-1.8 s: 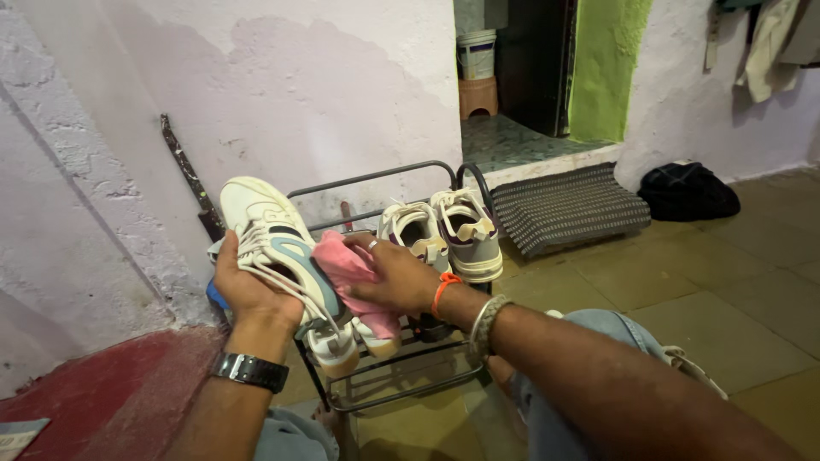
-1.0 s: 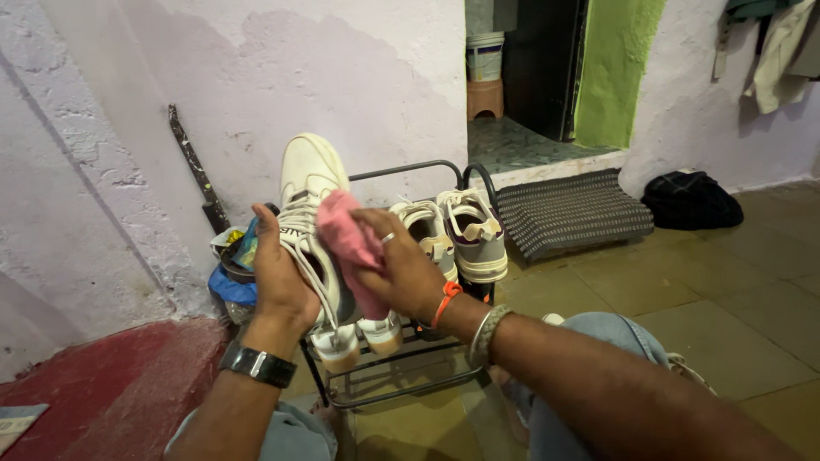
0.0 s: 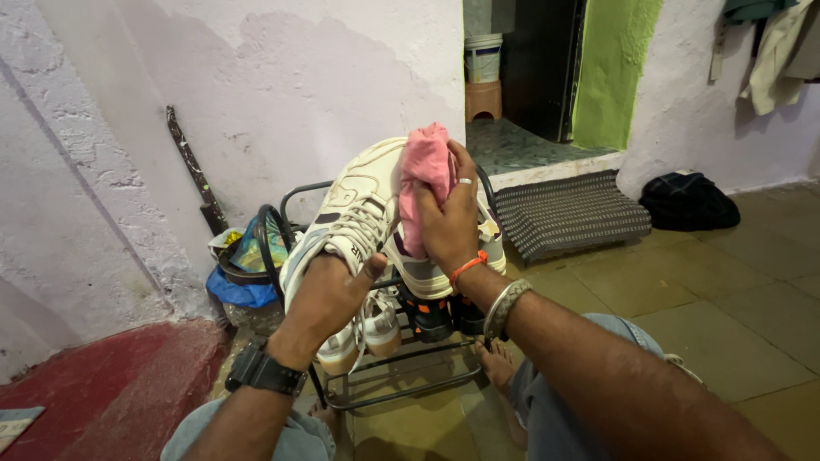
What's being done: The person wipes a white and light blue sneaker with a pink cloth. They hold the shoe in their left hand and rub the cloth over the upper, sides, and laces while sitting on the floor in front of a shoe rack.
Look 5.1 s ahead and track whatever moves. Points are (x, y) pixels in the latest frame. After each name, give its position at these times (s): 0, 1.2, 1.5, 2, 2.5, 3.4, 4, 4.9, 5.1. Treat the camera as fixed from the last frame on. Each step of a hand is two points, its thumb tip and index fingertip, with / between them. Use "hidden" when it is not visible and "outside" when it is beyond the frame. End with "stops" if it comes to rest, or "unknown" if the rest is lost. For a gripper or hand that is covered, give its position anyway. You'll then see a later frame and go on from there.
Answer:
white and light blue sneaker: (348, 215) (327, 240) (337, 230) (318, 219) (333, 215) (304, 222) (325, 218) (366, 201) (356, 202)
pink cloth: (424, 174) (376, 188) (426, 157) (436, 161) (418, 162) (398, 262) (393, 270) (408, 255) (401, 250)
left hand: (383, 257)/(373, 234) (395, 264)/(373, 241) (405, 271)/(366, 271) (376, 268)/(354, 254) (235, 220)/(319, 211) (390, 276)/(365, 246) (385, 263)/(370, 243) (319, 211)/(362, 203) (316, 216)/(337, 201)
right hand: (420, 185)/(453, 142) (390, 223)/(386, 170) (429, 185)/(442, 143) (432, 179)/(456, 138) (406, 187)/(437, 141) (387, 221)/(370, 234) (389, 223)/(366, 239) (395, 206)/(372, 214) (397, 204)/(374, 210)

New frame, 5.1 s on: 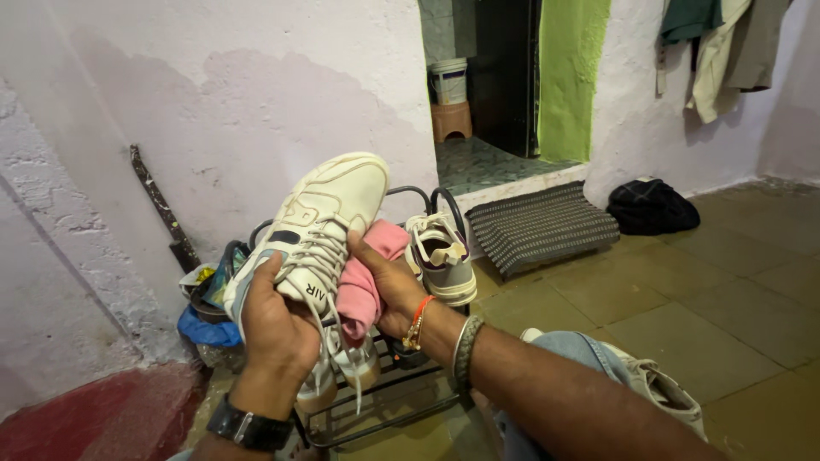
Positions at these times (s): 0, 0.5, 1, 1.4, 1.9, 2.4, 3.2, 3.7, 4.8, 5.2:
white and light blue sneaker: (314, 233) (282, 268) (272, 265) (263, 267) (254, 266) (234, 265) (248, 260) (272, 261) (296, 233) (283, 246)
pink cloth: (365, 277) (391, 246) (321, 253) (316, 243) (337, 228) (352, 201) (290, 265) (315, 235) (320, 242) (343, 222)
left hand: (272, 251)/(294, 233) (356, 289)/(359, 293) (345, 294)/(340, 296) (338, 291)/(329, 296) (330, 284)/(322, 282) (309, 281)/(307, 284) (328, 277)/(324, 272) (347, 288)/(343, 306) (248, 252)/(276, 245) (257, 250)/(281, 240)
right hand: (355, 231)/(335, 238) (417, 205)/(416, 208) (325, 269)/(312, 229) (338, 258)/(318, 214) (346, 243)/(334, 196) (365, 222)/(353, 174) (308, 283)/(283, 250) (329, 250)/(310, 206) (330, 257)/(316, 216) (356, 235)/(340, 196)

